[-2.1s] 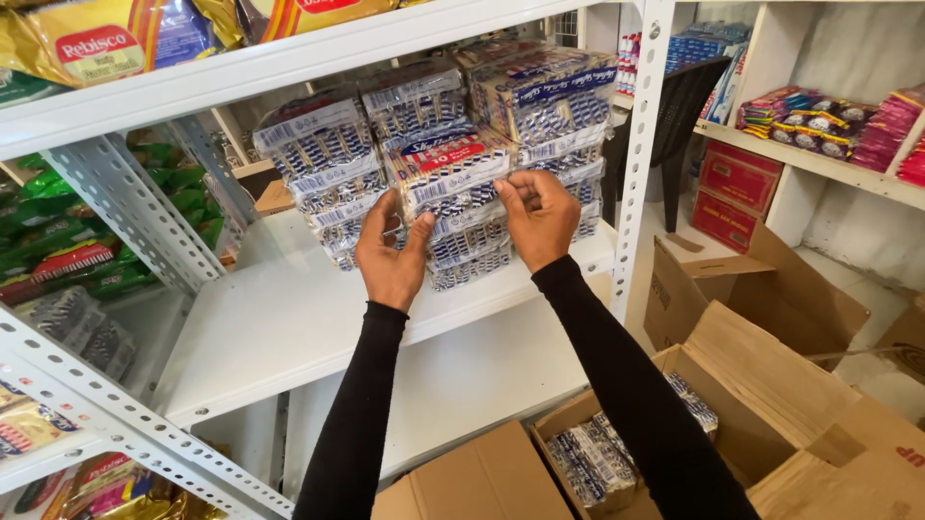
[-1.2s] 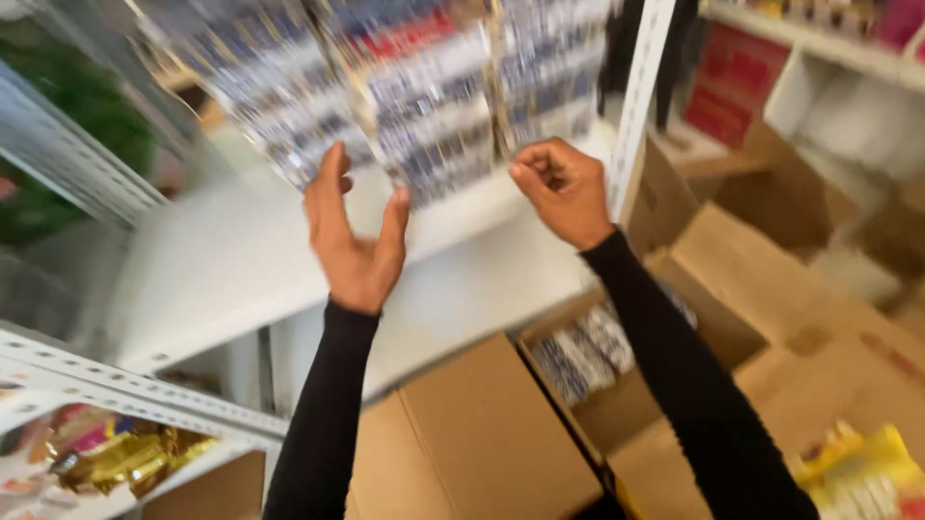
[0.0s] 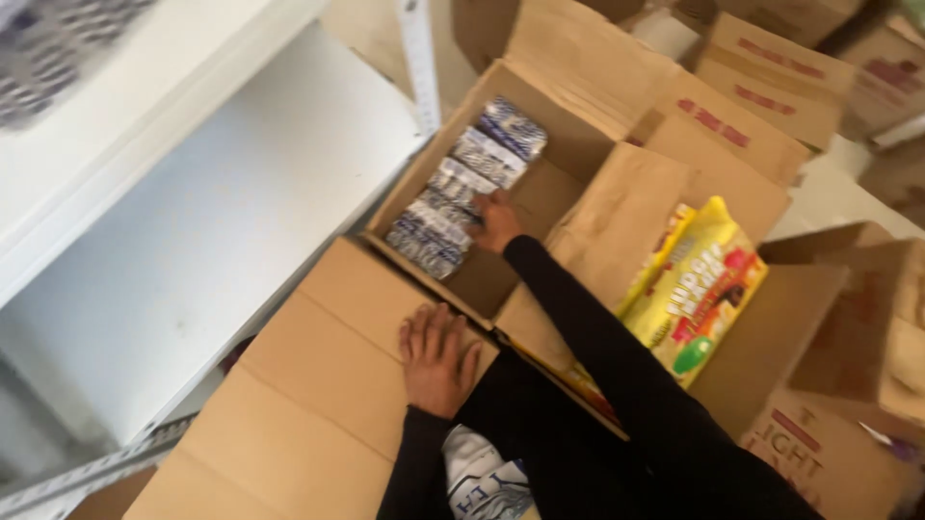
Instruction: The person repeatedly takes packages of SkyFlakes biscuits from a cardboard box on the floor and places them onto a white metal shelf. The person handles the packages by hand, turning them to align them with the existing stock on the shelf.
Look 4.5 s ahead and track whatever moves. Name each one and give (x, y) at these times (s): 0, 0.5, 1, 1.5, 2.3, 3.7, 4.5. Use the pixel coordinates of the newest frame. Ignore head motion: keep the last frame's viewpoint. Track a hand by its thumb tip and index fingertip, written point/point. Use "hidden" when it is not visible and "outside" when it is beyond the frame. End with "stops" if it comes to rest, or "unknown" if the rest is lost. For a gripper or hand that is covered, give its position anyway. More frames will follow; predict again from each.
SkyFlakes biscuit pack: (425, 247) (425, 247) (414, 244) (418, 248) (443, 282) (359, 336) (346, 381)
left hand: (476, 344)/(458, 315) (474, 341)/(457, 315) (471, 343)/(454, 316) (462, 346)/(455, 323) (418, 349)/(384, 300) (413, 352)/(376, 307) (344, 386)/(286, 358)
right hand: (469, 228)/(475, 200) (459, 239)/(458, 211) (435, 274)/(439, 236) (443, 251)/(435, 239) (489, 234)/(493, 237) (409, 301)/(361, 302) (397, 356)/(343, 325)

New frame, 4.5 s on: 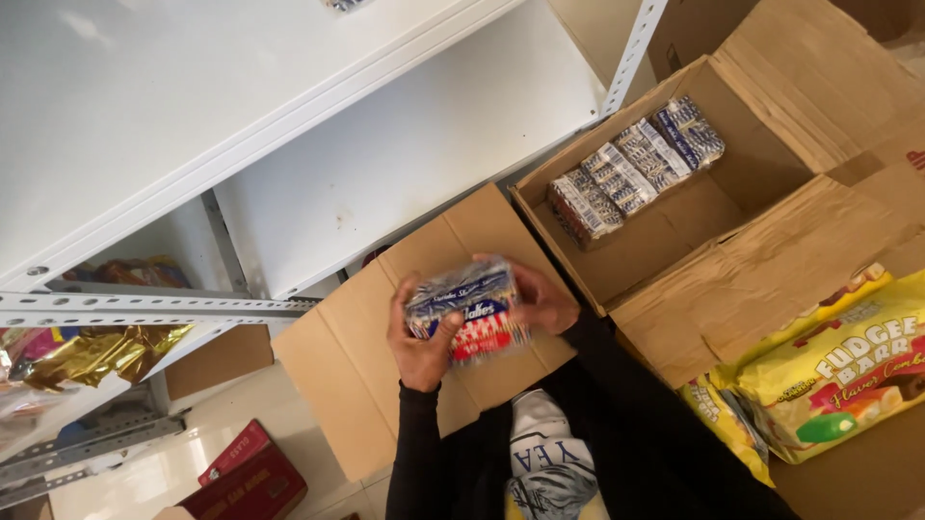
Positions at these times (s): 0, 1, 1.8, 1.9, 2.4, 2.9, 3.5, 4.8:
SkyFlakes biscuit pack: (465, 311) (465, 296) (463, 296) (471, 288) (465, 272) (460, 284) (459, 275) outside
left hand: (462, 314)/(419, 275) (453, 320)/(443, 304) (444, 298)/(439, 296) (437, 289)/(432, 290) (454, 287)/(430, 251) (437, 295)/(442, 272) (428, 292)/(434, 267) (228, 153)/outside
right hand: (521, 303)/(476, 263) (497, 295)/(495, 285) (482, 288)/(480, 284) (480, 286)/(487, 267) (489, 250)/(481, 237) (487, 286)/(471, 252) (489, 255)/(473, 246) outside

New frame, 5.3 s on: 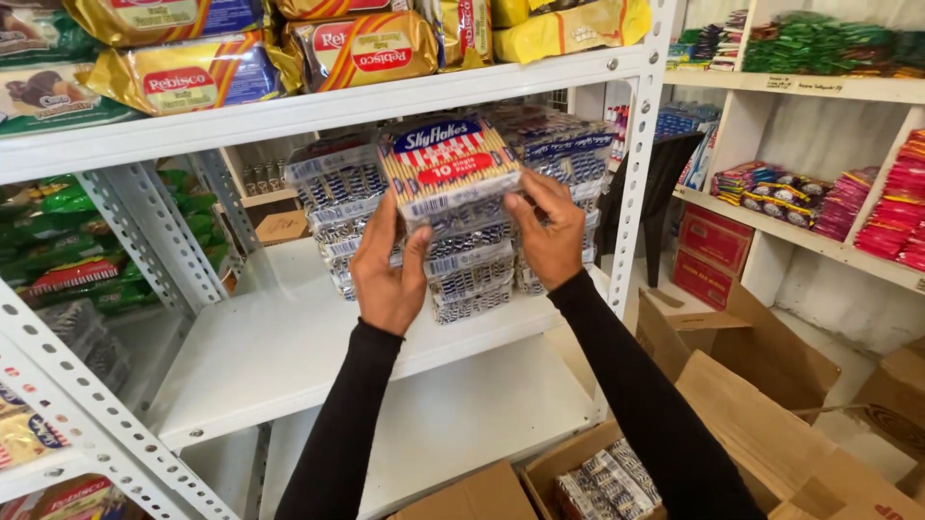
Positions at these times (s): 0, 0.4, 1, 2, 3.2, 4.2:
SkyFlakes biscuit pack: (585, 498) (585, 498) (585, 498) (585, 498) (587, 497) outside
left hand: (424, 228)/(390, 185) (430, 204)/(400, 170) (437, 207)/(402, 171) outside outside outside/(482, 517)
right hand: (505, 200)/(515, 168) (508, 185)/(520, 159) (498, 208)/(508, 179) (612, 489)/(608, 475) outside/(610, 490) (561, 509)/(518, 501)

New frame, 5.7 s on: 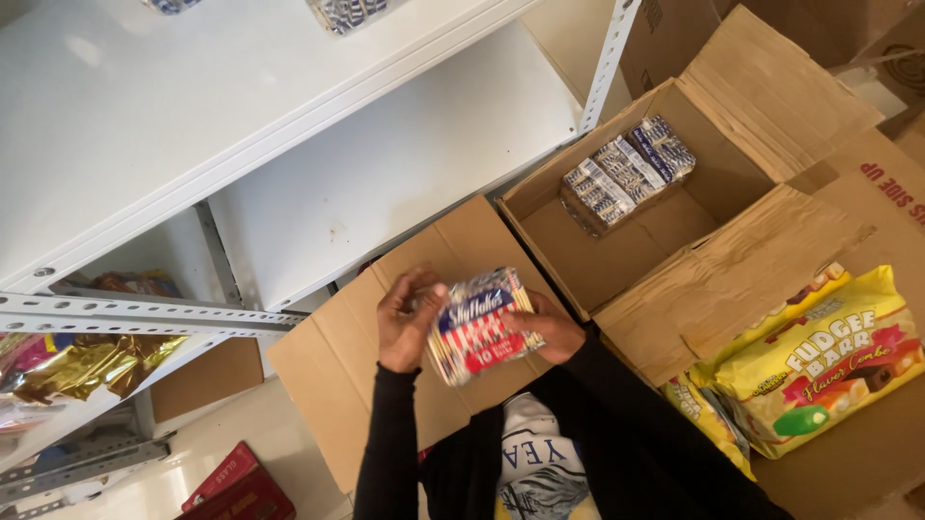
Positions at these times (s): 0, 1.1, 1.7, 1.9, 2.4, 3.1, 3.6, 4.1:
SkyFlakes biscuit pack: (483, 326) (477, 306) (484, 307) (486, 308) (479, 300) (480, 305) (460, 309) (311, 183)
left hand: (442, 291)/(429, 266) (470, 339)/(447, 302) (479, 343)/(438, 296) (482, 343)/(423, 291) (464, 336)/(406, 281) (461, 348)/(433, 288) (405, 385)/(384, 279) (317, 277)/(193, 192)
right hand: (503, 322)/(480, 304) (544, 286)/(496, 283) (550, 297)/(513, 252) (558, 309)/(515, 245) (546, 298)/(509, 239) (503, 334)/(495, 265) (491, 324)/(479, 265) (400, 215)/(406, 104)

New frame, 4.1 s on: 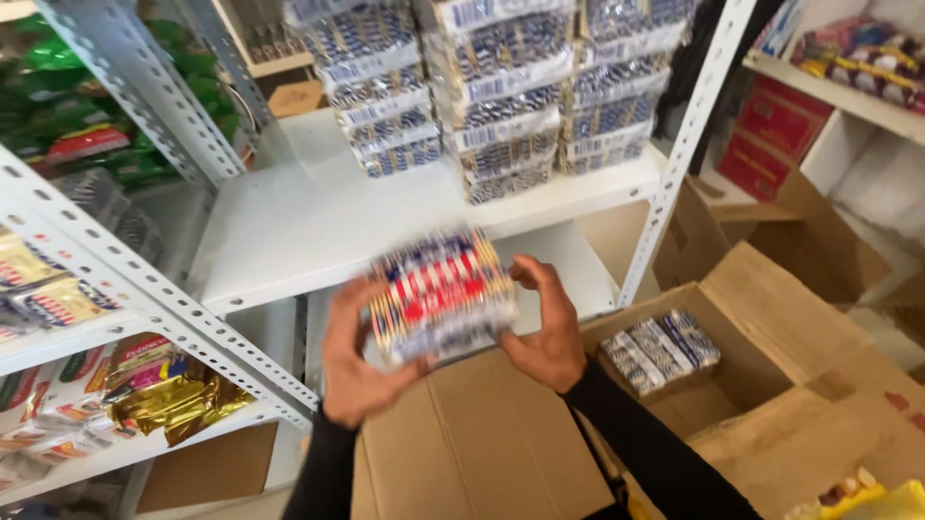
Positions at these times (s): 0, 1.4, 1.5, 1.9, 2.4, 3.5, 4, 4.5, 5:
SkyFlakes biscuit pack: (441, 296) (395, 173) (396, 173) (404, 198) stops
SkyFlakes biscuit pack: (634, 363) (634, 363) (634, 363) (634, 363) (634, 363) (637, 363) (616, 366) (518, 423) (515, 425)
left hand: (428, 355)/(385, 284) (386, 215)/(338, 188) (387, 216)/(338, 189) (388, 224)/(333, 195) (508, 405)/(491, 371) (554, 468)/(544, 437) (544, 450)/(524, 414) (529, 430)/(479, 381) (522, 423)/(492, 386)
right hand: (492, 326)/(516, 260) (422, 249)/(451, 197) (422, 248)/(452, 196) (444, 264)/(456, 218) (639, 343)/(640, 329) (627, 392)/(656, 354) (653, 405)/(651, 374) (542, 418)/(507, 419) (543, 419)/(508, 419)

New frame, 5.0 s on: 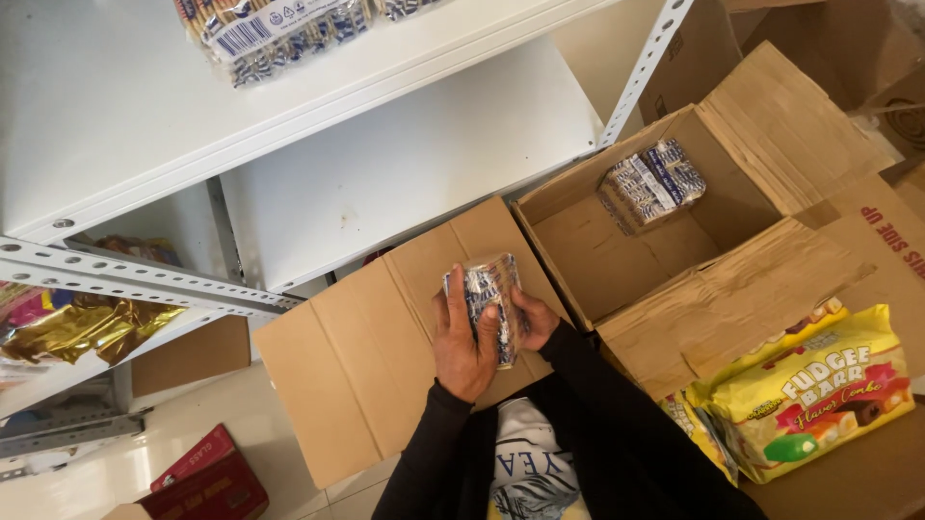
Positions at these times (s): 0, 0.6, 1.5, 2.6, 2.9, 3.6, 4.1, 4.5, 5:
SkyFlakes biscuit pack: (484, 306) (484, 305) (478, 307) (471, 311) (461, 310) (464, 294) stops
left hand: (493, 309)/(454, 269) (440, 306)/(442, 301) (424, 298)/(431, 302) (412, 294)/(438, 277) (421, 317)/(420, 276) (439, 311)/(421, 279) (429, 300)/(424, 299) (425, 301)/(421, 298) (419, 297)/(417, 296)
right hand: (514, 284)/(476, 286) (508, 306)/(485, 284) (522, 293)/(519, 278) (482, 370)/(475, 359) (507, 332)/(521, 308) (493, 319)/(500, 260) (510, 293)/(510, 272) (514, 281)/(514, 280) (510, 266)/(512, 269)

